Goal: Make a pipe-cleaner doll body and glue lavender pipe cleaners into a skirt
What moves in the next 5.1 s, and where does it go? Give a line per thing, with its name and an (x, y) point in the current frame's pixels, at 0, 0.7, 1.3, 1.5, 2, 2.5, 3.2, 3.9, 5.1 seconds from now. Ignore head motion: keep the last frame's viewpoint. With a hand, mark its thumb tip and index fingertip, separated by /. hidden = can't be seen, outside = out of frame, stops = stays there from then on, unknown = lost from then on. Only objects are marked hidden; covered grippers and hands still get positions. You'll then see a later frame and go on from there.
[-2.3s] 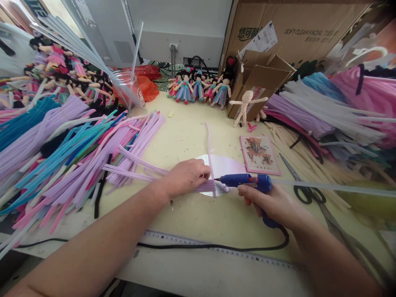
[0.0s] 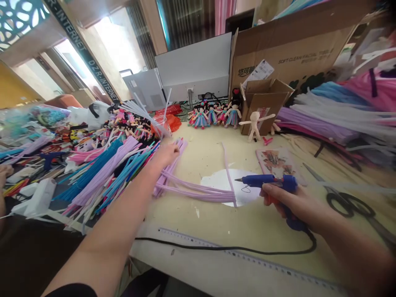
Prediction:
blue hot glue gun: (273, 183) (274, 182) (274, 182) (274, 182) (277, 181) (271, 184) (267, 189) stops
lavender pipe cleaner: hidden hidden hidden (162, 149) (186, 143) (194, 174) (190, 182) stops
left hand: (178, 154)/(179, 156) (170, 157)/(168, 159) (171, 155)/(170, 156) (168, 149)/(167, 149) (189, 143)/(192, 142) (219, 183)/(221, 183) (221, 185)/(220, 189) stops
right hand: (260, 184)/(266, 200) (262, 183)/(263, 194) (261, 184)/(264, 197) (261, 184)/(264, 197) (262, 182)/(264, 194) (258, 185)/(260, 194) (255, 192)/(262, 207) (254, 190)/(264, 205) (254, 191)/(265, 204)

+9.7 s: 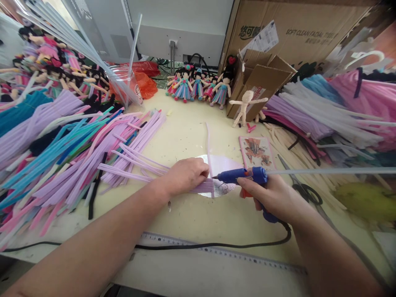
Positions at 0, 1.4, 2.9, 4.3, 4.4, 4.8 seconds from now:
right hand: (237, 177)/(243, 192) (236, 182)/(245, 197) (237, 184)/(247, 201) (238, 180)/(245, 197) stops

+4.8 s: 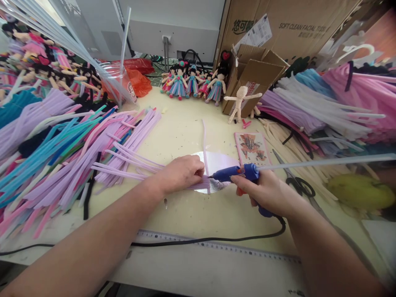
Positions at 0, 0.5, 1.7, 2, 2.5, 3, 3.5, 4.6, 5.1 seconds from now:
blue hot glue gun: (239, 173) (241, 172) (242, 173) (240, 174) (242, 178) (246, 179) (247, 167) (248, 162) (246, 163)
lavender pipe cleaner: (160, 167) (160, 167) (160, 167) (160, 166) (163, 166) (165, 165) (163, 168) (169, 167) (169, 167)
left hand: (200, 176)/(199, 178) (198, 177)/(199, 179) (200, 177)/(199, 179) (200, 176)/(199, 179) (201, 177)/(198, 179) (202, 178)/(199, 179) (200, 171)/(198, 175) (141, 131)/(141, 127) (134, 130)/(134, 130)
right hand: (232, 175)/(241, 191) (232, 174)/(239, 188) (231, 175)/(240, 191) (232, 178)/(242, 193) (233, 182)/(243, 193) (236, 186)/(250, 201) (234, 171)/(237, 184) (237, 163)/(236, 176) (235, 166)/(235, 175)

